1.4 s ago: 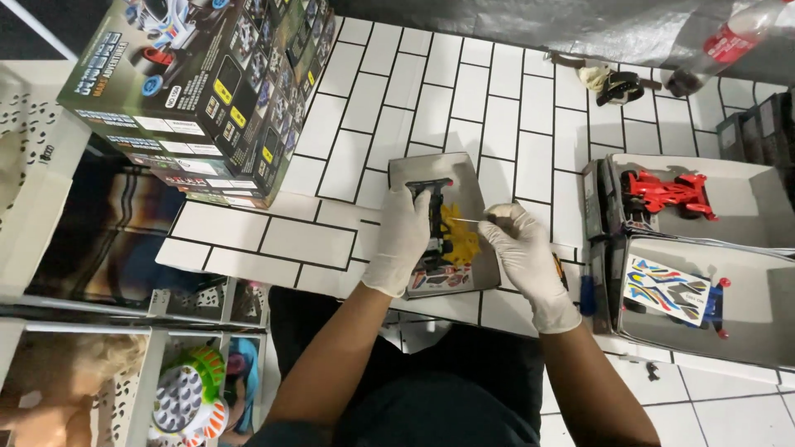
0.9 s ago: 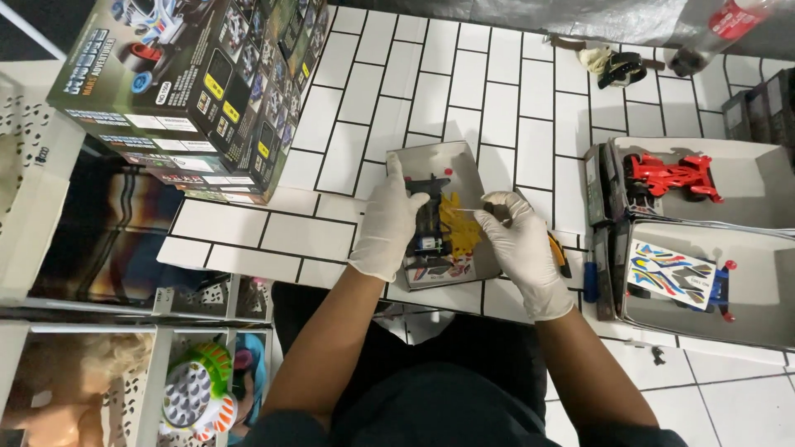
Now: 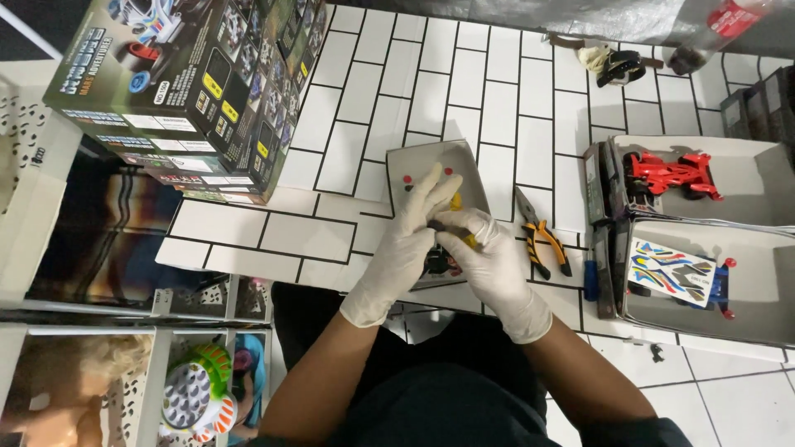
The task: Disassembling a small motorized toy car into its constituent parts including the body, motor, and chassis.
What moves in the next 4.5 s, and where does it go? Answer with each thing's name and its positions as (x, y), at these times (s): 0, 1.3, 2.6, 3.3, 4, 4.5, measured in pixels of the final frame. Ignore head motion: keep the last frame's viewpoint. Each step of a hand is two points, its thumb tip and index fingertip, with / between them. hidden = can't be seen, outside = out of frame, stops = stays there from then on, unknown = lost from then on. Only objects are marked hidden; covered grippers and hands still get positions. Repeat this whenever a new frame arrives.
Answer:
left hand: (432, 240)/(435, 165) (451, 166)/(456, 181) (448, 211)/(457, 194) (424, 192)/(426, 186) (458, 186)/(470, 207) (454, 170)/(464, 189)
right hand: (433, 235)/(435, 216) (457, 177)/(454, 172) (452, 230)/(457, 214) (574, 182)/(570, 169) (455, 205)/(459, 196) (455, 186)/(452, 176)

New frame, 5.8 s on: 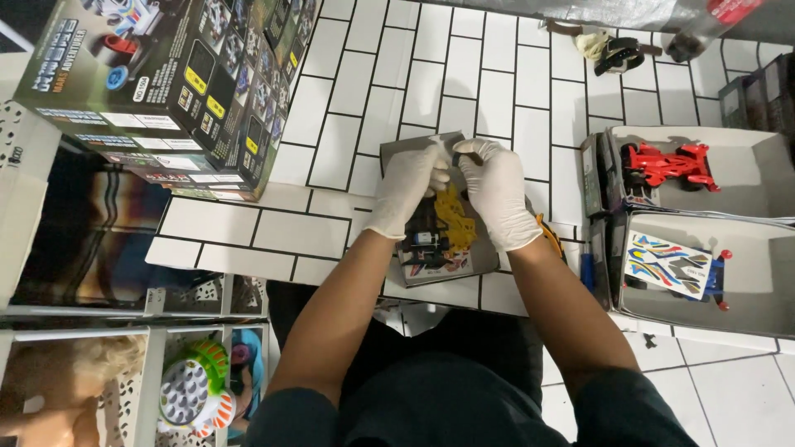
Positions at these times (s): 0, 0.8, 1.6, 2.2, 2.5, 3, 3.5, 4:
black toy car chassis: (425, 231) (425, 231) (456, 202) (456, 200) (425, 195) (411, 189) (427, 194) (395, 190)
small silver and blue motor: (424, 238) (424, 238) (452, 231) (457, 230) (428, 220) (429, 227) (430, 234) hidden
left hand: (449, 144)/(451, 165) (389, 185)/(399, 176) (453, 203)/(456, 193) (445, 209)/(457, 200) (421, 202)/(434, 192) (417, 192)/(417, 181) (431, 193)/(426, 194) (415, 200)/(402, 190)
right hand: (462, 158)/(455, 148) (440, 227)/(449, 222) (461, 208)/(459, 188) (456, 199)/(454, 187) (455, 190)/(458, 177) (433, 212)/(429, 214) (436, 221)/(439, 237) (484, 214)/(476, 201)

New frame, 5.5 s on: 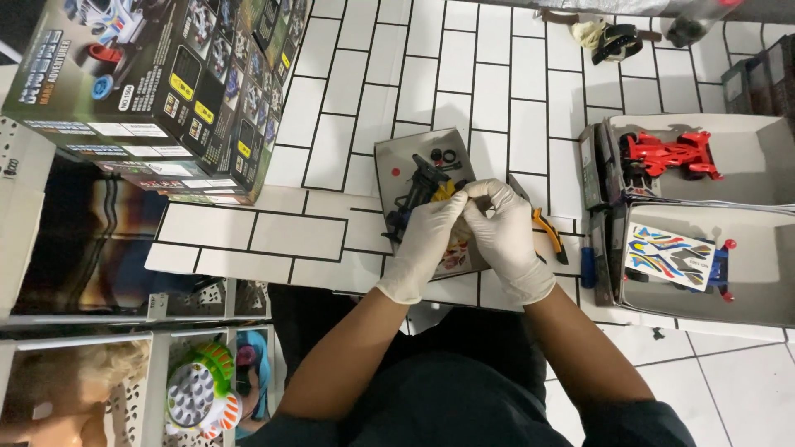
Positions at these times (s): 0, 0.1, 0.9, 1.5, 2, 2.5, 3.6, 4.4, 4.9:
black toy car chassis: (415, 196) (415, 196) (420, 192) (419, 186) (426, 236) (438, 233) (425, 258) (409, 246) (420, 280)
small silver and blue motor: hidden hidden hidden (451, 182) (447, 209) (449, 213) (448, 226) hidden hidden
thin metal axle: hidden hidden hidden hidden hidden hidden (481, 247) (460, 187) (456, 201)
left hand: (472, 192)/(477, 213) (477, 184)/(480, 201) (419, 190)/(401, 191) (454, 174)/(417, 186) (415, 190)/(429, 174) (446, 204)/(449, 183) (457, 230)/(450, 195) (432, 224)/(408, 206) (451, 215)/(452, 228)
right hand: (460, 198)/(463, 193) (465, 193)/(466, 187) (441, 225)/(439, 221) (449, 208)/(473, 194) (460, 220)/(472, 198) (466, 215)/(505, 190) (455, 206)/(447, 204) (467, 186)/(447, 163) (450, 201)/(443, 190)

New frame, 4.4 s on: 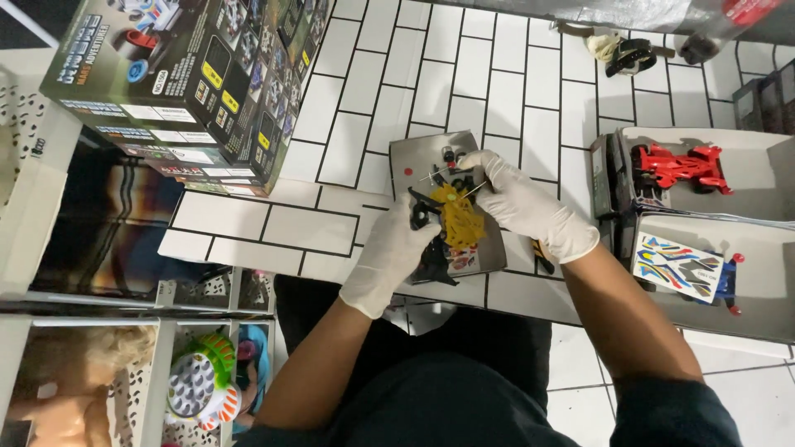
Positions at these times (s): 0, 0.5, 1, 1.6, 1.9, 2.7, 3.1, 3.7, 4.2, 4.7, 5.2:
black toy car chassis: (429, 241) (442, 272) (441, 256) (441, 256) (441, 256) (441, 256) (441, 256) (441, 256) (432, 251) (437, 242) (450, 226)
small silver and blue motor: hidden hidden (427, 230) (427, 230) (427, 230) (427, 230) (427, 230) (427, 230) (427, 230) (436, 223) (449, 227)
thin metal axle: (473, 190) (471, 203) (471, 196) (473, 188) hidden hidden hidden hidden (414, 188) stops
left hand: (445, 225)/(422, 207) (465, 216)/(465, 230) (427, 177)/(419, 168) (464, 169)/(474, 187) (455, 160)/(461, 179) (445, 150)/(427, 159) (451, 162)/(441, 180) (446, 182)/(440, 172) (406, 201)/(400, 201) (415, 205)/(403, 185) (447, 219)/(451, 205)
right hand: (480, 189)/(462, 166) (465, 203)/(458, 191) (491, 184)/(478, 171) (455, 190)/(455, 184) (449, 180)/(449, 175) (442, 171)/(443, 167) (442, 171)/(439, 164) (454, 189)/(447, 177) (441, 250)/(440, 227) (454, 222)/(449, 222) (454, 196)/(450, 188)

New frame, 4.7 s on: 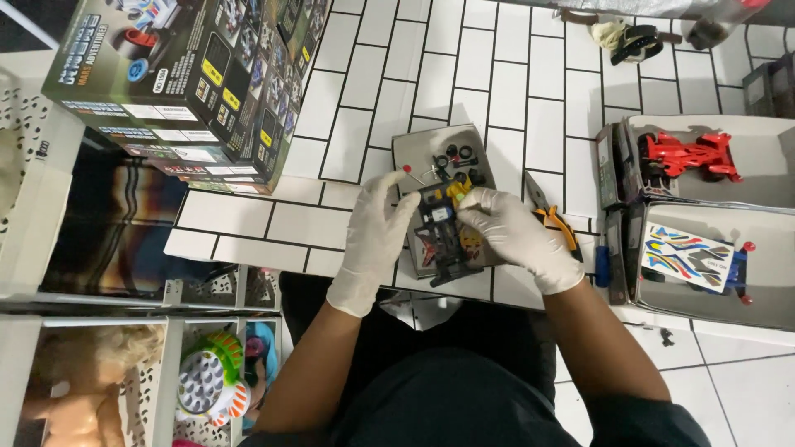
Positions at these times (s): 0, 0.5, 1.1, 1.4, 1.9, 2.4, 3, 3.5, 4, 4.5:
black toy car chassis: (442, 231) (455, 214) (446, 179) (449, 187) (451, 193) (434, 213) (424, 188) stops
orange-handled pliers: (547, 215) (547, 215) (547, 215) (547, 215) (547, 215) (547, 215) (547, 215) (548, 206) (503, 242) (508, 243)
small silver and blue motor: (440, 214) (453, 217) (446, 211) (445, 215) (450, 221) (476, 219) (449, 231) (448, 199) (441, 209) (445, 214)
left hand: (418, 195)/(406, 176) (451, 209)/(455, 194) (458, 210)/(458, 190) (454, 220)/(454, 189) (454, 234)/(458, 190) (452, 232)/(416, 187) (467, 234)/(467, 226) (450, 203)/(461, 187) (438, 211)/(464, 200) (435, 201)/(472, 200)
right hand: (458, 212)/(453, 212) (458, 186)/(454, 178) (466, 210)/(473, 213) (462, 209)/(471, 214) (467, 221)/(471, 212) (492, 220)/(486, 208) (510, 226)/(515, 202) (540, 224)/(541, 210) (524, 264)/(497, 237) (524, 267)/(504, 234)

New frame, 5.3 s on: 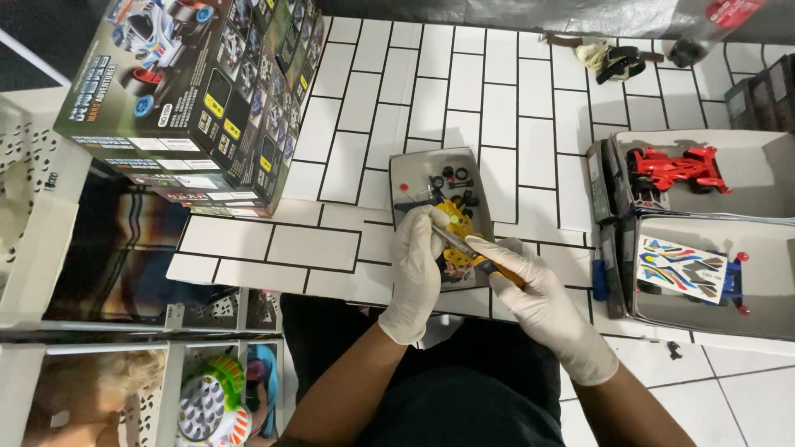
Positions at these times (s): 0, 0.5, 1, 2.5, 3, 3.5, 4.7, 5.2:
black toy car chassis: (412, 207) (412, 207) (412, 207) (440, 200) (429, 206) (428, 200) (420, 196) (426, 202)
orange-handled pliers: (482, 258) (477, 248) (546, 226) (541, 237) stops
left hand: (422, 215)/(449, 224) (428, 197)/(449, 186) (437, 179)/(433, 173) (448, 189)/(430, 182) (444, 201)/(444, 191) (437, 200)/(439, 194) (433, 206)/(440, 198) (435, 208)/(442, 200)
right hand: (489, 276)/(471, 240) (477, 269)/(470, 227) (542, 245)/(549, 218) (451, 208)/(453, 192) (450, 234)/(442, 216) (446, 235)/(441, 229) (432, 229)/(430, 224) (433, 237)/(435, 228)

